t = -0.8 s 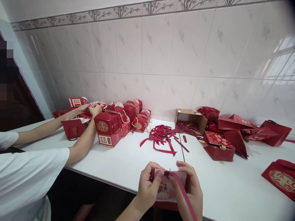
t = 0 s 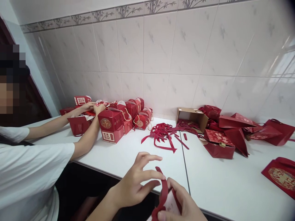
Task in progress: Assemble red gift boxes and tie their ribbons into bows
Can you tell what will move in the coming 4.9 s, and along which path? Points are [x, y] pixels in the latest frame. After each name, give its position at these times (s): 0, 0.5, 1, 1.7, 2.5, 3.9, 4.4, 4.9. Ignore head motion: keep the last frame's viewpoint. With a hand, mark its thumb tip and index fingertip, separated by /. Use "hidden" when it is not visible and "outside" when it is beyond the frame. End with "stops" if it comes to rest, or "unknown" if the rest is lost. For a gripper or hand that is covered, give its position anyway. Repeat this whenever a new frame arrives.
red and pink gift box with strap handle: [167, 207] [167, 210] [175, 198] [172, 185] [171, 191] [209, 114] stops
left hand: [156, 181]/[166, 182] [165, 171]/[167, 169] [172, 171]/[178, 179] [167, 198]/[187, 206] [163, 199]/[178, 194] [117, 126]/[95, 117] [121, 125]/[95, 119] [122, 130]/[101, 123]
right hand: [159, 220]/[163, 195] [168, 201]/[178, 200] [178, 186]/[183, 186] [180, 201]/[180, 190] [178, 209]/[174, 204] [208, 144]/[213, 138] [177, 166]/[179, 155] [183, 145]/[186, 142]

